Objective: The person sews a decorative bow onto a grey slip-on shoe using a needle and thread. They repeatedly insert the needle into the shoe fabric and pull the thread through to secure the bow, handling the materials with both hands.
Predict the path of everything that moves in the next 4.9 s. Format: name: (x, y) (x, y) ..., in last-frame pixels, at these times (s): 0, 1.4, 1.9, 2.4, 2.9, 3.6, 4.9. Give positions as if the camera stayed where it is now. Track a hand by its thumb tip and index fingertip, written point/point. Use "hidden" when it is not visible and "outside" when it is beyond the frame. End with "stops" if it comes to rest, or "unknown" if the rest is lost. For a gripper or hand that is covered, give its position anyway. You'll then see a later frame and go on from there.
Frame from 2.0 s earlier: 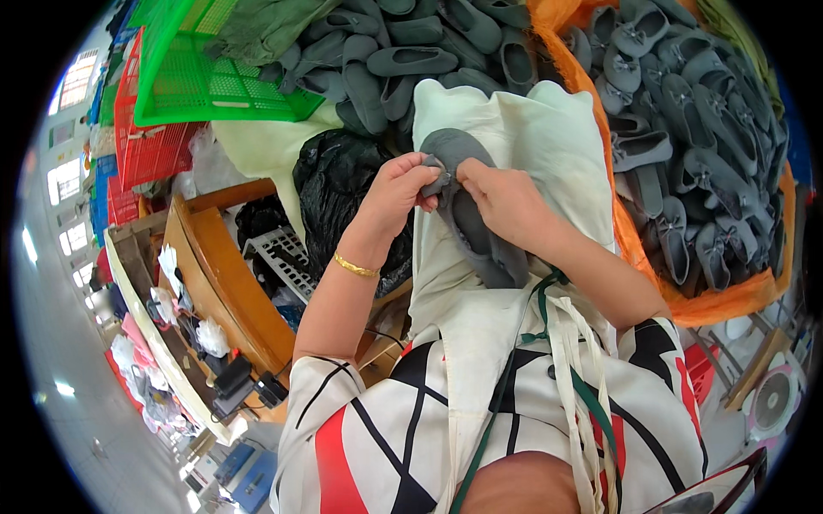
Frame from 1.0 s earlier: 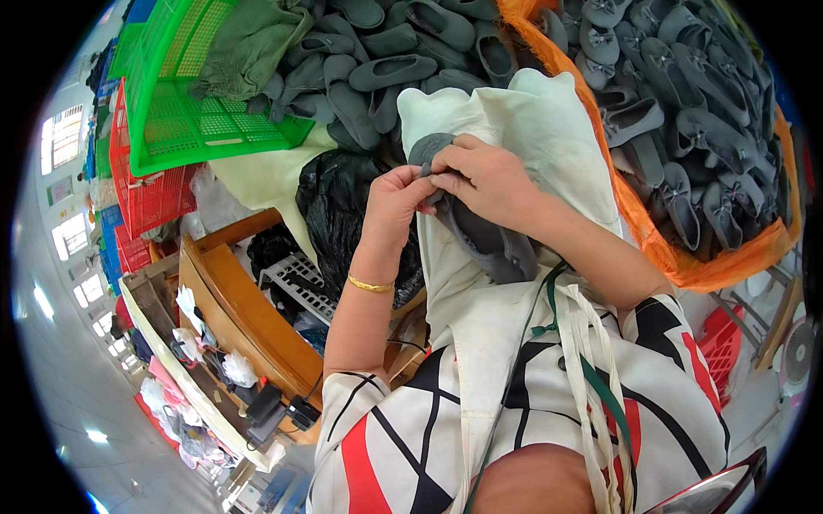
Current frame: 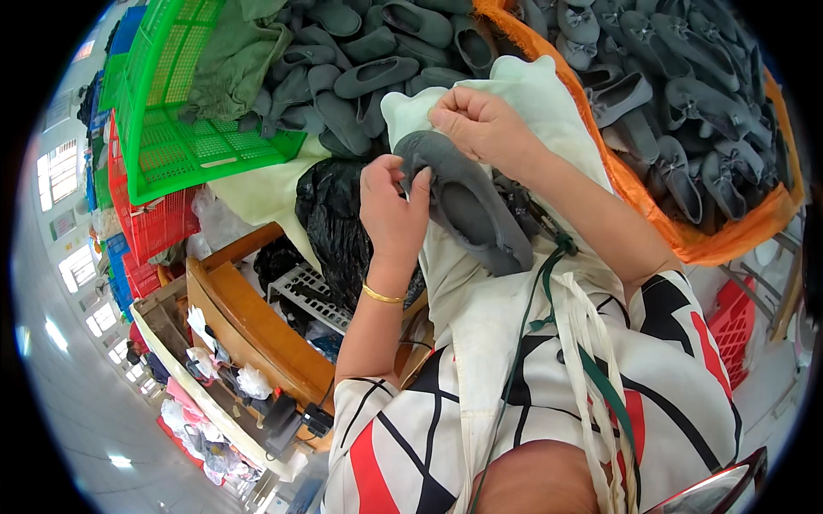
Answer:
grey slip-on shoe with bow: (465, 203) (488, 249) (498, 266) (501, 273) (500, 268) (492, 273) (501, 273)
sewing needle: (433, 113) (520, 202) (566, 206) (524, 231) hidden hidden hidden
left hand: (423, 173)/(413, 168) (490, 212)/(501, 192) (509, 225)/(510, 212) (513, 235)/(507, 233) (505, 224)/(500, 221) (506, 229)/(505, 227) (514, 237)/(507, 221)
right hand: (434, 115)/(437, 121) (526, 222)/(543, 223) (559, 221)/(556, 218) (538, 231)/(539, 228) (535, 225)/(532, 223) (516, 233)/(516, 230) (540, 216)/(542, 215)

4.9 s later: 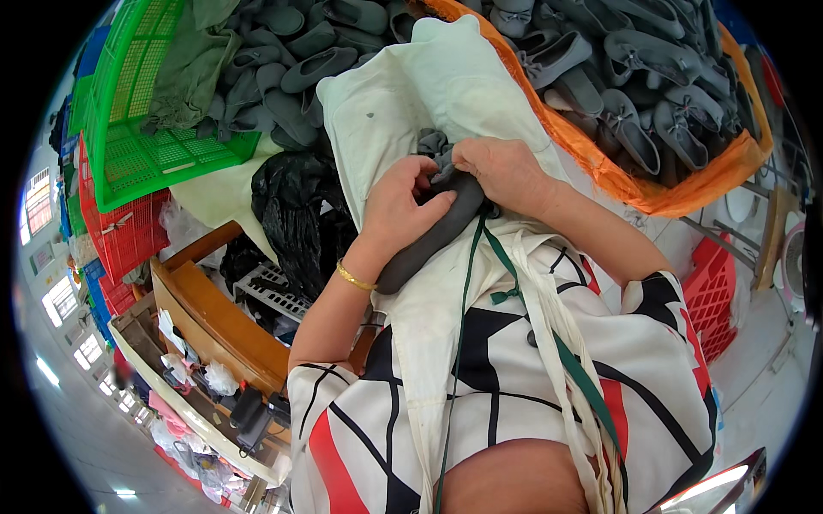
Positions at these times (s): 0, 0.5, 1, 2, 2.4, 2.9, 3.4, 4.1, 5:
grey slip-on shoe with bow: (435, 229) (436, 222) (431, 241) (439, 198) (433, 195) (432, 236) (448, 206) (430, 195) (356, 204)
small metal thread snips: hidden hidden (482, 208) (488, 187) (479, 181) (470, 175) hidden hidden (443, 216)
left hand: (443, 190)/(434, 176) (442, 184)/(435, 173) (472, 212)/(467, 197) (466, 229)/(461, 223) (471, 228)/(465, 224) (445, 188)/(455, 198) (452, 181)/(446, 182) (434, 203)/(424, 197) (366, 222)/(359, 187)
right hand: (467, 165)/(468, 163) (480, 160)/(480, 158) (474, 189)/(473, 182) (491, 208)/(495, 185) (475, 193)/(484, 181) (464, 198)/(463, 174) (472, 123)/(467, 135) (450, 131)/(456, 129) (381, 184)/(397, 166)

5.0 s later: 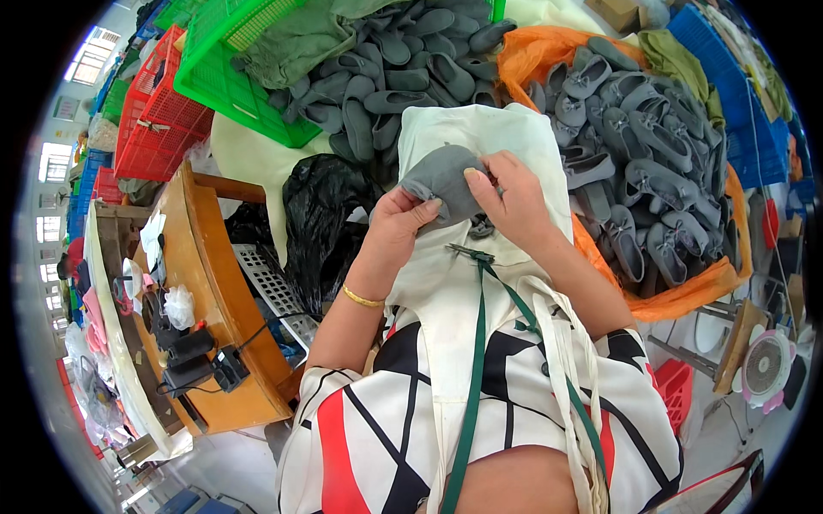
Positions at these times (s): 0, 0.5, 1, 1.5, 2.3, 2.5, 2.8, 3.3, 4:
grey slip-on shoe with bow: (437, 186) (441, 193) (567, 120) hidden hidden hidden hidden hidden hidden
left hand: (436, 204)/(439, 180) (428, 199)/(438, 190) (406, 144)/(410, 144) (342, 224)/(348, 236) (356, 250)/(336, 231) (335, 254)/(313, 241) (345, 237)/(338, 228) (412, 242)/(406, 246) (342, 190)/(349, 207)
right hand: (469, 176)/(482, 172) (478, 192)/(487, 185) (627, 177)/(616, 168) (579, 147)/(569, 148) (541, 139)/(535, 144) (540, 139)/(535, 145) (540, 140)/(535, 146) (546, 148)/(542, 152) (482, 156)/(479, 149)

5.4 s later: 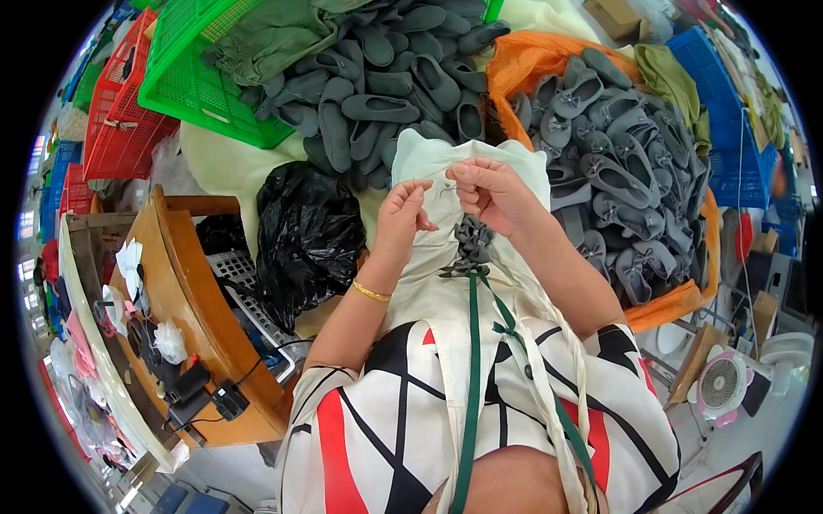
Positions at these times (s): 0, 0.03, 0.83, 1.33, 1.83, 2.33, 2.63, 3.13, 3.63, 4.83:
sewing needle: (447, 179) (448, 178) (466, 149) (464, 143) (468, 179) (437, 219) (447, 205) (461, 184) (460, 191) (461, 198)
length of thin grey thread: (437, 182) (438, 182) (452, 191) (461, 188) (422, 170) (413, 181) (410, 189) (434, 169) (455, 195) (455, 199)
left hand: (420, 190)/(431, 187) (421, 188)/(433, 187) (432, 223)/(436, 239) (438, 217)/(452, 240) (415, 211)/(420, 235) (393, 214)/(395, 243) (404, 234)/(397, 242) (410, 199)/(410, 221) (455, 202)/(459, 202) (456, 209)/(462, 209)
right hand: (459, 166)/(452, 174) (460, 165)/(452, 173) (474, 146)/(469, 152) (469, 144)/(467, 151) (467, 187)/(472, 185) (441, 225)/(441, 220) (449, 208)/(454, 209) (463, 190)/(461, 188) (469, 184)/(464, 190) (470, 191)/(467, 198)

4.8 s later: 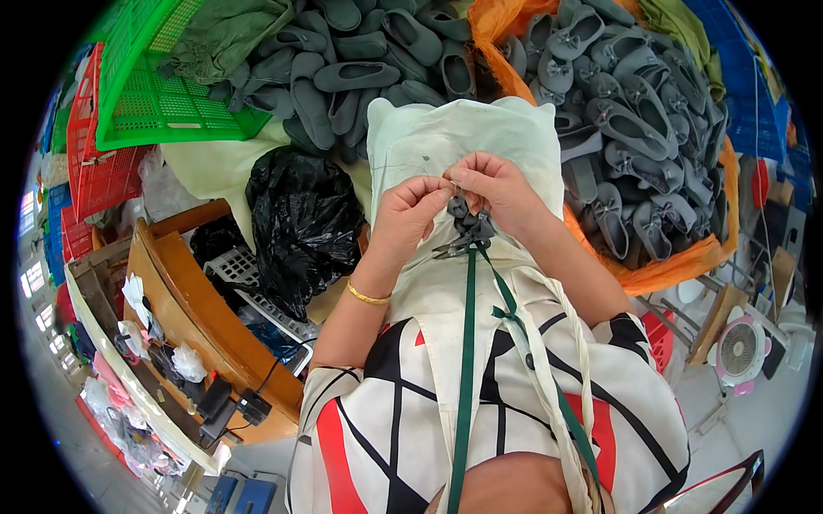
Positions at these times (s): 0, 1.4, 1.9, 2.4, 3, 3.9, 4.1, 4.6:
sewing needle: (447, 179) (446, 182) (448, 181) (445, 173) (437, 183) (435, 191) (428, 197) hidden
length of thin grey thread: (440, 180) (440, 183) (441, 183) (435, 174) (434, 185) (433, 200) (432, 205) hidden
left hand: (443, 192)/(451, 189) (445, 197)/(449, 195) (437, 195)/(442, 194) (429, 180)/(432, 183) (430, 193)/(427, 190) (428, 208)/(437, 225) (438, 222)/(436, 228) (428, 228)/(422, 220)
right hand: (456, 170)/(454, 176) (452, 177)/(453, 180) (454, 177)/(457, 180) (452, 173)/(452, 175) (445, 168)/(444, 176) (437, 188)/(439, 194) (433, 193)/(434, 196) (416, 204)/(418, 208)

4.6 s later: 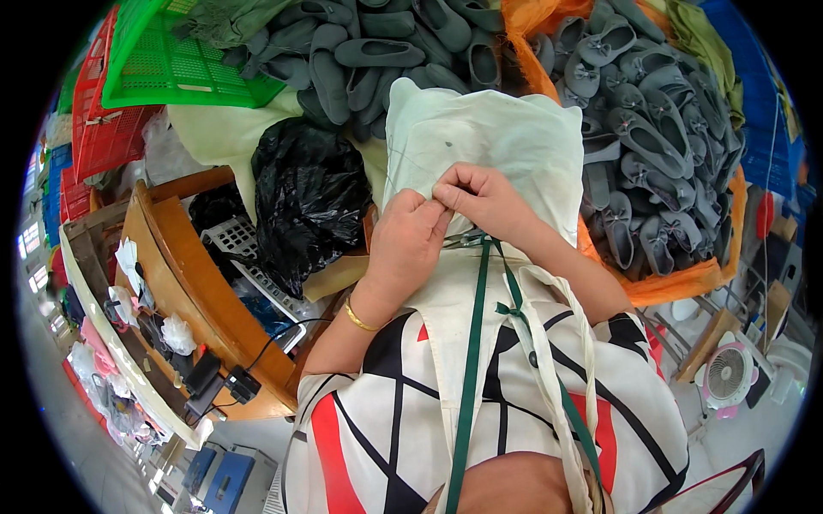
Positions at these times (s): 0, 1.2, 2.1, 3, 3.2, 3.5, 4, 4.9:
sewing needle: hidden (430, 182) (429, 179) (427, 176) (427, 175) (428, 172) (430, 162) (433, 168)
left hand: (446, 217)/(441, 208) (408, 165)/(414, 175) (412, 168)/(418, 173) (411, 159)/(416, 166) (410, 157)/(415, 166) (410, 155)/(417, 165) (408, 150)/(418, 158) (415, 150)/(421, 164)
right hand: (438, 190)/(437, 195) (452, 198)/(452, 194) (446, 199)/(447, 200) (455, 201)/(460, 201) (454, 202)/(457, 193) (450, 197)/(453, 196) (459, 177)/(458, 187) (447, 174)/(448, 178)

